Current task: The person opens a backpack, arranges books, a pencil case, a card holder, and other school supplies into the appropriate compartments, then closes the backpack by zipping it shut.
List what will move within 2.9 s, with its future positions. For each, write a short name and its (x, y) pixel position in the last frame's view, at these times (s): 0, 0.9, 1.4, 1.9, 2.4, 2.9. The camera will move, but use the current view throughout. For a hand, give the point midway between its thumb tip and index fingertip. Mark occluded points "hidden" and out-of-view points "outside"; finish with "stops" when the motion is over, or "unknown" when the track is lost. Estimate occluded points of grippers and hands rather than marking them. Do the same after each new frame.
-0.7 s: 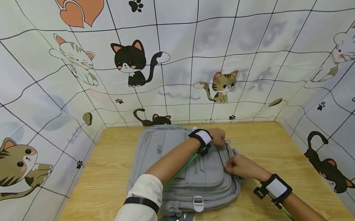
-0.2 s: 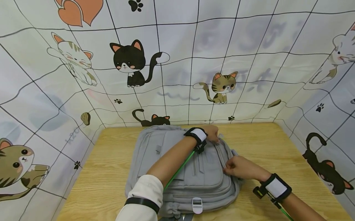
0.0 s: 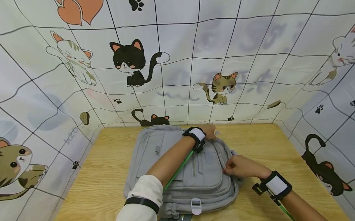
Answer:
left hand: (216, 138) (208, 133) (206, 132) (206, 131) (202, 130) unknown
right hand: (230, 171) (221, 149) (221, 148) (214, 139) (215, 140) unknown

